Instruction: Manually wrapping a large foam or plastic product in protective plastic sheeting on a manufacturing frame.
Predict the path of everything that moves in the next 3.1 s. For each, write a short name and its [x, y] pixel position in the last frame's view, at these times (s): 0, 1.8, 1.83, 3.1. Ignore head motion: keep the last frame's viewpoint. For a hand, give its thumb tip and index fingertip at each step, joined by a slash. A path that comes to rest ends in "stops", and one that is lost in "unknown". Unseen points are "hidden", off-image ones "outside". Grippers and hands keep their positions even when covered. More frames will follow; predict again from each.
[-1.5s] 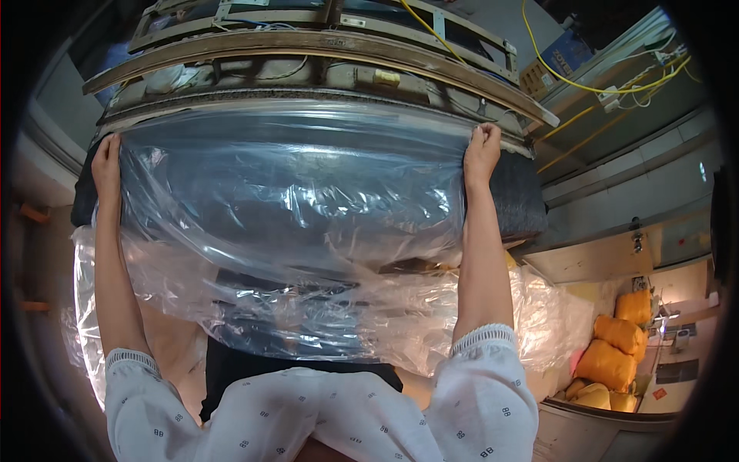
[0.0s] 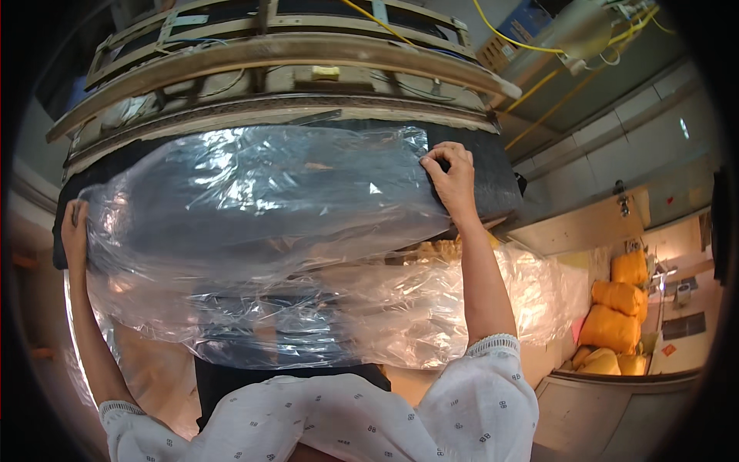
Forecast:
large clear plastic sheet: [266, 214] [147, 252] [149, 253] [228, 271]
left hand: [79, 205]/[79, 205] [139, 363]/[127, 341] [151, 364]/[138, 342] [212, 326]/[202, 317]
right hand: [427, 161]/[432, 160] [293, 122]/[291, 126] [343, 86]/[342, 85] [264, 309]/[258, 268]

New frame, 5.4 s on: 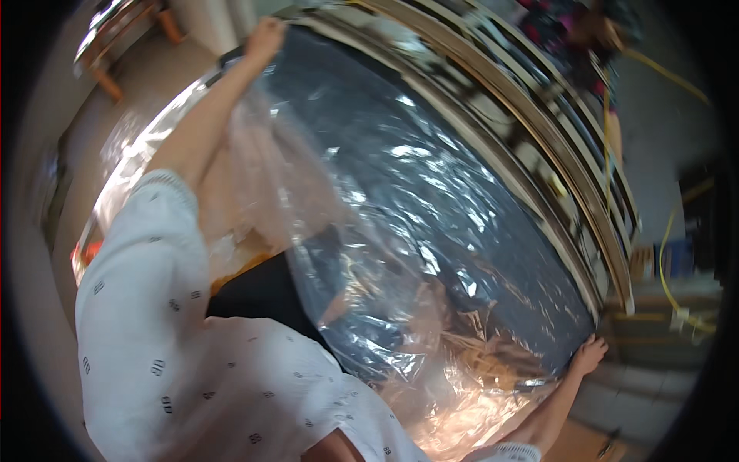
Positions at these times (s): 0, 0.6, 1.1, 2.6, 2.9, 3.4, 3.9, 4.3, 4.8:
large clear plastic sheet: [398, 237] [373, 195] [294, 178] [429, 286] [410, 269] [413, 268] [394, 268] [395, 272] [407, 233]
left hand: [277, 25]/[273, 25] [280, 12]/[280, 14] [286, 18]/[282, 19] [257, 20]/[255, 21] [259, 27]/[256, 26] [248, 25]/[247, 22] [218, 16]/[222, 17] [180, 35]/[186, 32] [290, 26]/[288, 29]
right hand: [597, 330]/[601, 327] [258, 205]/[266, 171] [370, 380]/[346, 365] [584, 386]/[607, 374] [546, 351]/[559, 346] [555, 347]/[555, 347] [543, 348]/[545, 346] [547, 338]/[549, 338] [599, 312]/[600, 310]

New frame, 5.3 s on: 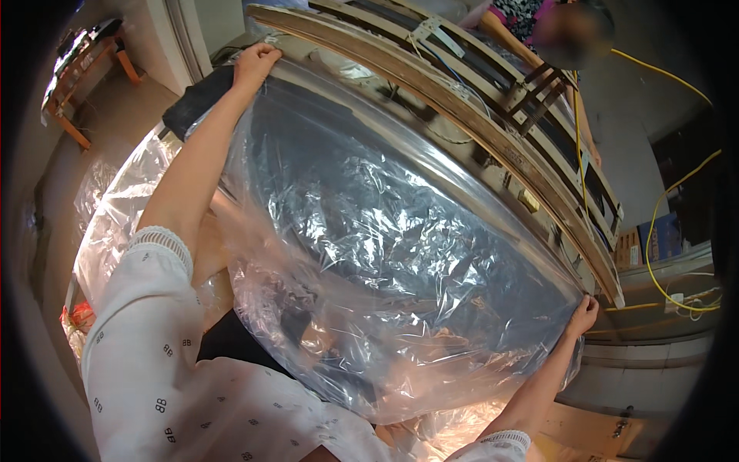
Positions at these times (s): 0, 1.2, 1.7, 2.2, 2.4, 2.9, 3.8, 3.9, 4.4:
large clear plastic sheet: [387, 248] [341, 233] [327, 241] [362, 289] [408, 337] [438, 375] [447, 325] [428, 305] [358, 268]
left hand: [279, 53]/[273, 53] [199, 60]/[208, 72] [189, 91]/[196, 88] [181, 38]/[184, 23] [450, 288]/[479, 255] [317, 129]/[319, 127] [242, 67]/[242, 68] [171, 68]/[173, 74] [246, 75]/[240, 75]
right hand: [587, 295]/[587, 298] [574, 329]/[572, 333] [573, 328]/[573, 329] [503, 296]/[504, 296] [504, 326]/[508, 326] [445, 441]/[455, 438] [557, 339]/[571, 331] [561, 330]/[571, 319] [573, 289]/[580, 283]

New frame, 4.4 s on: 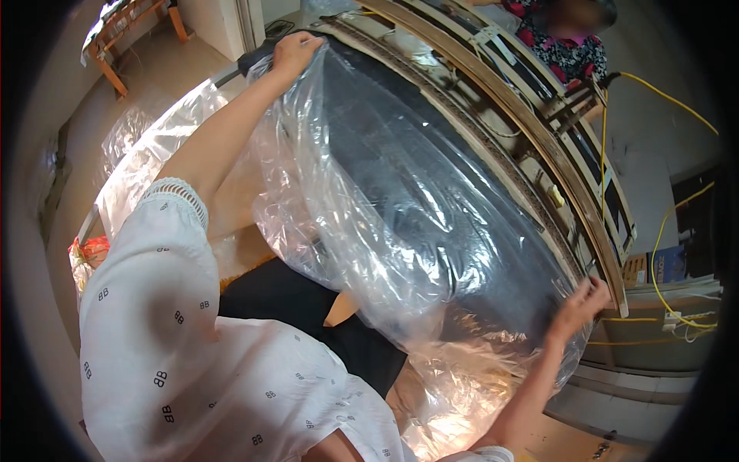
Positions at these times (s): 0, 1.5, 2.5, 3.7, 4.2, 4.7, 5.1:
large clear plastic sheet: [404, 225] [438, 284] [496, 359] [446, 294] [451, 295] [440, 285] [461, 261]
left hand: [322, 41]/[314, 42] [327, 40]/[324, 38] [316, 37]/[314, 35] [257, 33]/[255, 32] unknown
right hand: [588, 282]/[593, 278] [565, 441]/[577, 434] unknown

